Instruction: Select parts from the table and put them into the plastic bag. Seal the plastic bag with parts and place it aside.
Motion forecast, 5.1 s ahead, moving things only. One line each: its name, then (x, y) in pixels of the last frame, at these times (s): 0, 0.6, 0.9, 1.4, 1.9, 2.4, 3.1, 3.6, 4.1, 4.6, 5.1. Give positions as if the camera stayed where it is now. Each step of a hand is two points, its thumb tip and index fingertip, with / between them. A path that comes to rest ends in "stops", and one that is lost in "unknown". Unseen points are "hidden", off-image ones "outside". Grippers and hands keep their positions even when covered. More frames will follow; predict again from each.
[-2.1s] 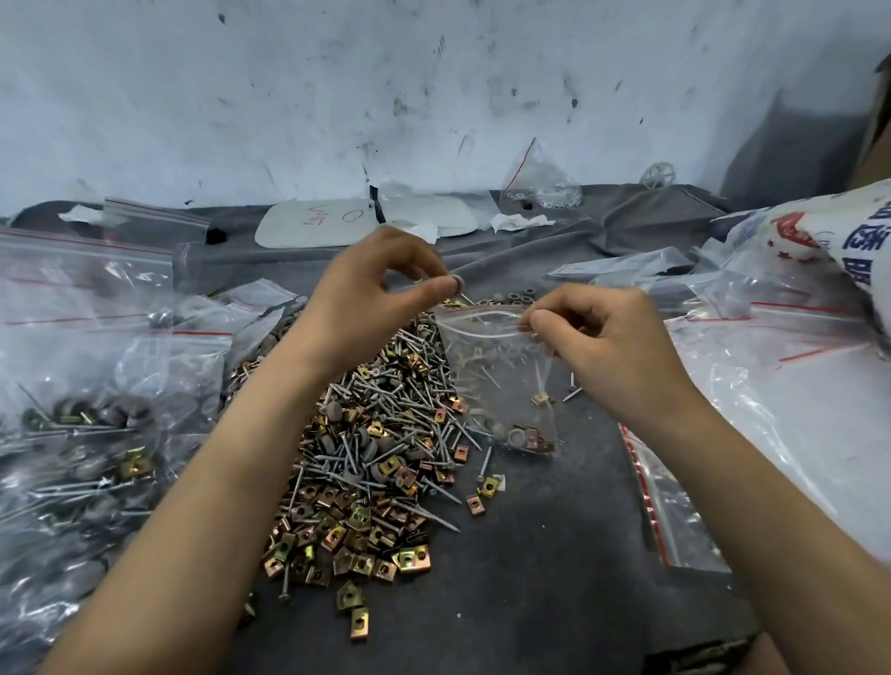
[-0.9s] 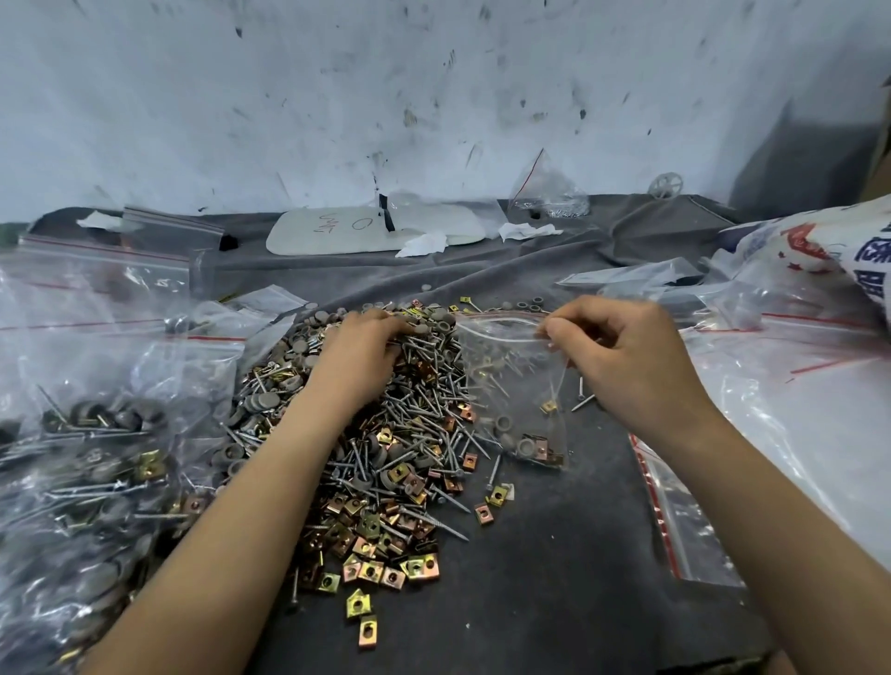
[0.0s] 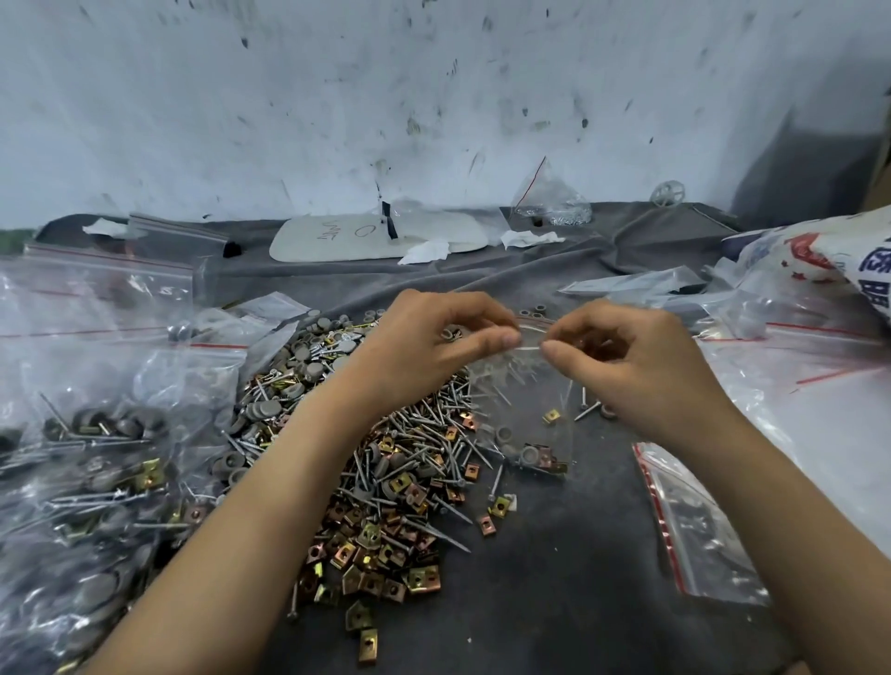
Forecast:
clear zip bag with hardware parts: (518, 401) (516, 377) (526, 384) (529, 389) (529, 394) (539, 391) (529, 391) (535, 390) (516, 323) (535, 317) (544, 295)
left hand: (521, 340)/(518, 334) (487, 329)/(499, 266) (489, 337)/(500, 266) (518, 337)/(537, 267) (517, 338)/(535, 255) (532, 345)/(550, 264) (513, 339)/(520, 275) (510, 338)/(498, 348) (506, 283)/(514, 295) (522, 342)/(522, 378) (510, 327)/(520, 344)
right hand: (537, 346)/(540, 349) (568, 347)/(576, 341) (571, 352)/(576, 348) (558, 358)/(567, 357) (541, 348)/(547, 347) (529, 351)/(532, 345) (550, 348)/(571, 357) (562, 341)/(605, 357) (535, 351)/(521, 357) (529, 347)/(525, 336) (528, 363)/(530, 338)

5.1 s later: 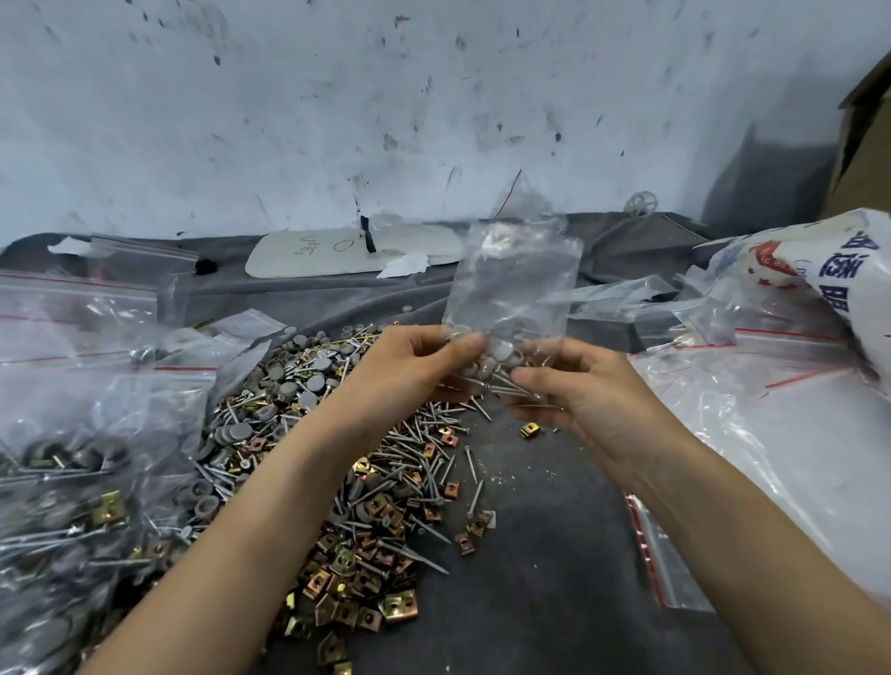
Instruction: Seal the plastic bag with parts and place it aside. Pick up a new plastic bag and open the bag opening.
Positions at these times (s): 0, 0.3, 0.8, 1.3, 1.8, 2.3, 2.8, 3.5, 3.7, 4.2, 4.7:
clear zip bag with hardware parts: (510, 315) (508, 333) (521, 314) (500, 306) outside (106, 373) stops
clear zip bag: hidden hidden hidden hidden hidden hidden (610, 388) (555, 413) (469, 424) (484, 454) (473, 498)
left hand: (485, 344)/(496, 361) (468, 344)/(486, 334) (477, 389)/(471, 281) (472, 367)/(461, 256) (105, 384)/(44, 334) (424, 423)/(442, 356) (420, 426)/(433, 368) (451, 434)/(436, 373) (475, 445)/(442, 364) (438, 429)/(423, 362) (459, 444)/(468, 410)
right hand: (504, 379)/(505, 354) (520, 361)/(516, 355) (516, 382)/(513, 338) (582, 356)/(548, 373) (538, 432)/(549, 397) (578, 400)/(610, 409) (606, 406)/(626, 385) (532, 353)/(537, 348) (475, 373)/(485, 375) (520, 386)/(518, 351) (473, 451)/(473, 414)

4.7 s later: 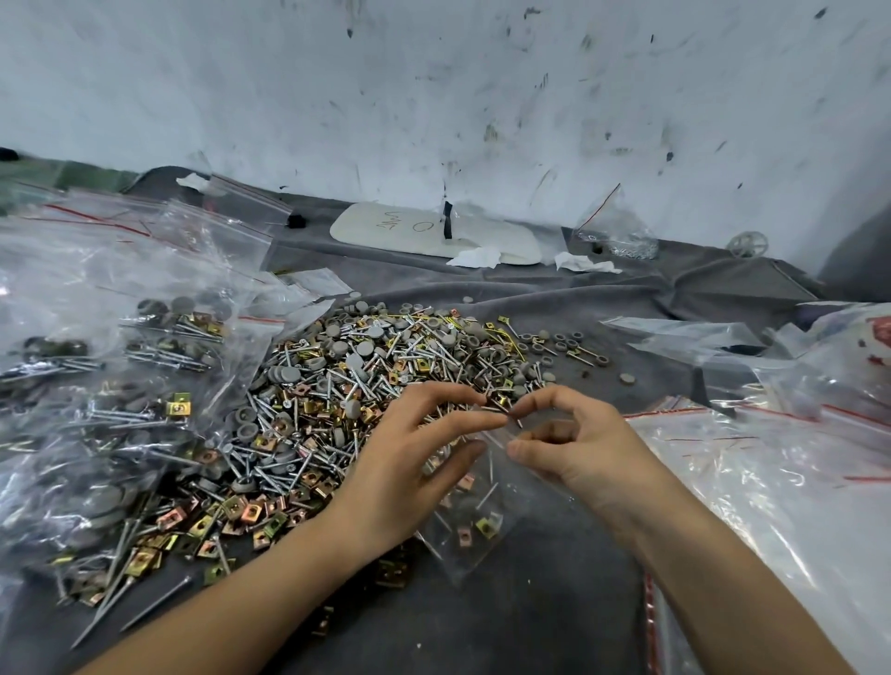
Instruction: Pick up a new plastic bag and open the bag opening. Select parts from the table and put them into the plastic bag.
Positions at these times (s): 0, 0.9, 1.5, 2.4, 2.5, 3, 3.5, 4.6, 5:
clear zip bag: (484, 494) (502, 499) (533, 526) (489, 543) (477, 560) (498, 600) (525, 536) (475, 534) (487, 547)
left hand: (483, 439)/(501, 408) (485, 439)/(495, 426) (491, 468)/(492, 465) (472, 447)/(476, 433) (478, 441)/(488, 441) (496, 487)/(510, 488) (471, 441)/(472, 459) (448, 429)/(451, 448) (461, 442)/(468, 453)
right hand: (496, 449)/(505, 413) (489, 457)/(501, 457) (506, 429)/(520, 446) (504, 499)/(478, 487) (508, 499)/(482, 496) (519, 454)/(506, 448) (533, 438)/(531, 449) (509, 440)/(504, 437) (534, 388)/(526, 394)

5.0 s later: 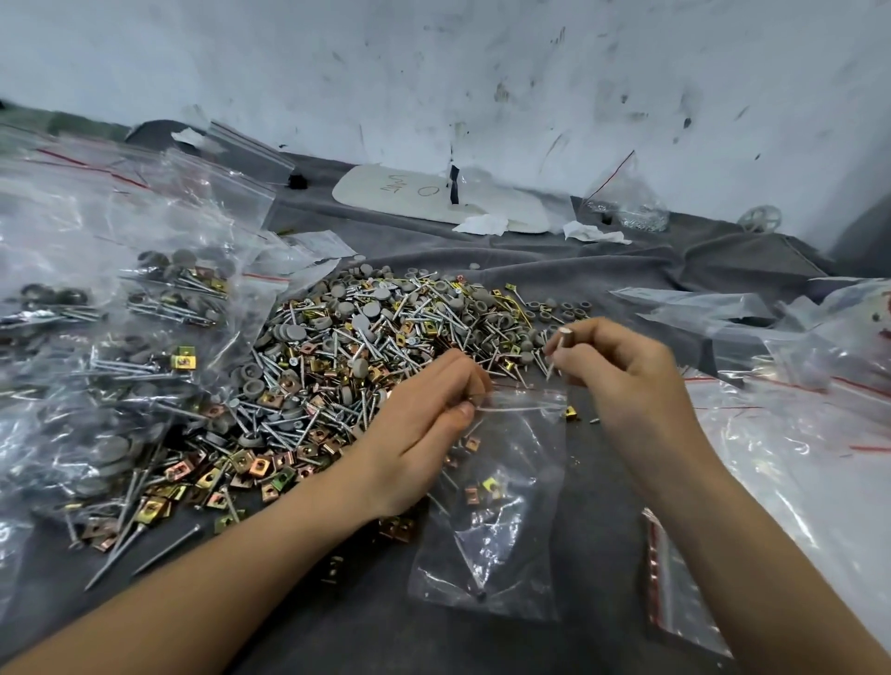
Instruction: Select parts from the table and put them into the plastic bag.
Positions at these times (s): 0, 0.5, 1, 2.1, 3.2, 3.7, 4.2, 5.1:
clear zip bag: (494, 504) (497, 489) (483, 478) (483, 477) (477, 470) (485, 469) (486, 469) (475, 466)
silver screw: (465, 561) (475, 546) (452, 568) (453, 569) (450, 574) (455, 572) (455, 573) (442, 569)
silver screw: (557, 353) (515, 442) (465, 545) (459, 547) (450, 568) (454, 566) (454, 567) (441, 563)
silver screw: hidden hidden hidden (445, 484) (449, 560) (451, 557) (451, 559) (440, 555)
silver screw: hidden hidden hidden hidden hidden (542, 352) (447, 530) (436, 528)
left hand: (470, 401)/(477, 413) (464, 390)/(467, 405) (448, 387)/(454, 401) (453, 376)/(459, 396) (443, 373)/(451, 385) (457, 376)/(463, 386) (445, 380)/(454, 388) (440, 373)/(450, 381)
right hand: (544, 349)/(537, 355) (513, 342)/(505, 350) (473, 436)/(469, 439) (525, 331)/(514, 326) (451, 444)/(454, 445) (557, 341)/(569, 331) (529, 329)/(516, 339) (499, 398)/(502, 390)

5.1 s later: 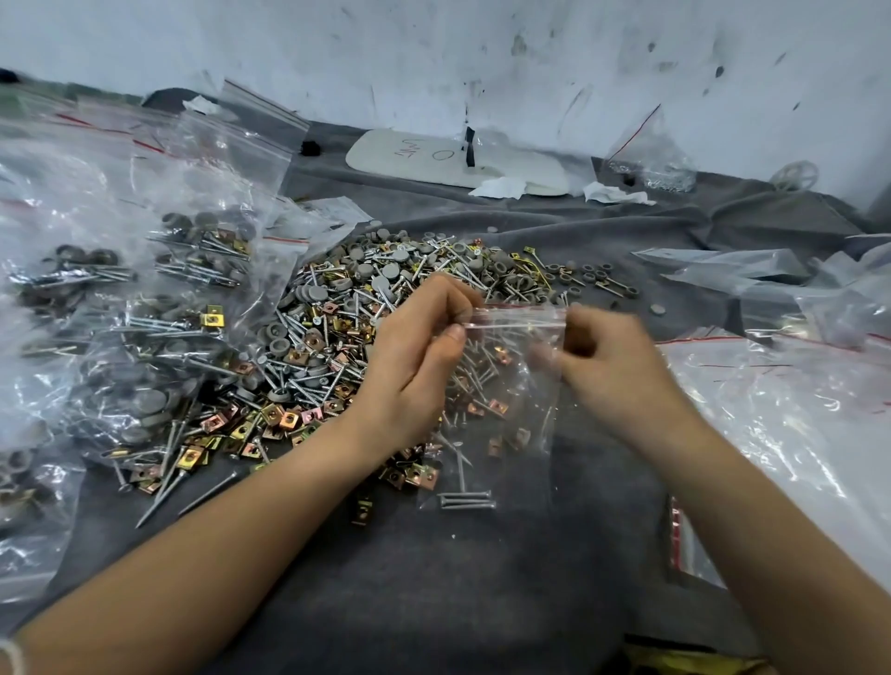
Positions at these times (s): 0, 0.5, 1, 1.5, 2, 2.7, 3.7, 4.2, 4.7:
clear zip bag: (498, 411) (500, 420) (498, 401) (506, 403) (500, 393) (497, 400) (494, 394) (504, 390) (503, 385)
silver screw: hidden (506, 341) (493, 478) (488, 475) (487, 467) (487, 472) hidden hidden hidden
silver screw: hidden hidden hidden (561, 260) (463, 441) (462, 445) hidden hidden hidden
square brass clip nut: (512, 436) (512, 436) (512, 436) (512, 436) (512, 436) hidden (479, 463) (477, 457) (477, 452)
right hand: (520, 349)/(523, 341) (513, 307)/(494, 280) (482, 416)/(488, 412) (573, 264)/(578, 257) (552, 277)/(534, 280) (514, 391)/(514, 393) (490, 408)/(491, 391) (578, 271)/(591, 258) (556, 279)/(545, 275)

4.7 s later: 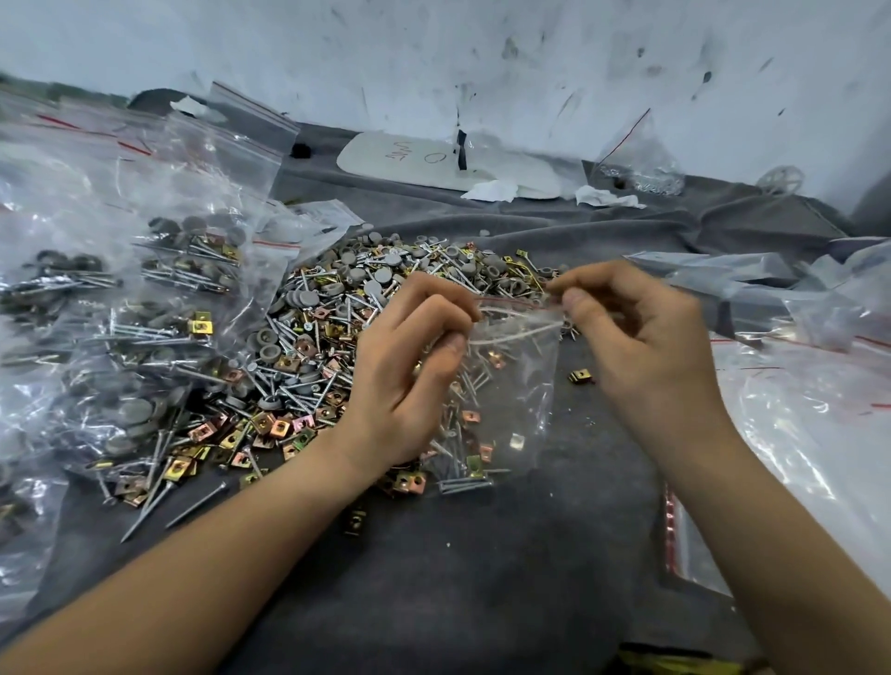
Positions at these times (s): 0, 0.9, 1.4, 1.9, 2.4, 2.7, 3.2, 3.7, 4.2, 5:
clear zip bag: (501, 397) (507, 404) (501, 402) (499, 401) (506, 398) (500, 399) (497, 402) (506, 405) (502, 405) (469, 379)
square brass clip nut: hidden (560, 279) (475, 480) (473, 479) (477, 475) hidden hidden hidden hidden hidden
square brass clip nut: hidden hidden hidden hidden hidden hidden hidden (530, 313) (518, 329) hidden
left hand: (454, 323)/(469, 340) (466, 329)/(478, 348) (454, 327)/(469, 341) (453, 323)/(470, 337) (460, 327)/(480, 341) (446, 326)/(466, 340) (447, 321)/(473, 330) (472, 331)/(484, 347) (472, 331)/(481, 348) (427, 291)/(442, 301)
right hand: (555, 290)/(544, 287) (558, 275)/(577, 266) (510, 386)/(497, 377) (482, 379)/(481, 377) (556, 271)/(530, 267) (477, 412)/(480, 409) (497, 384)/(500, 380) (537, 305)/(539, 282) (527, 306)/(517, 284) (459, 390)/(470, 378)

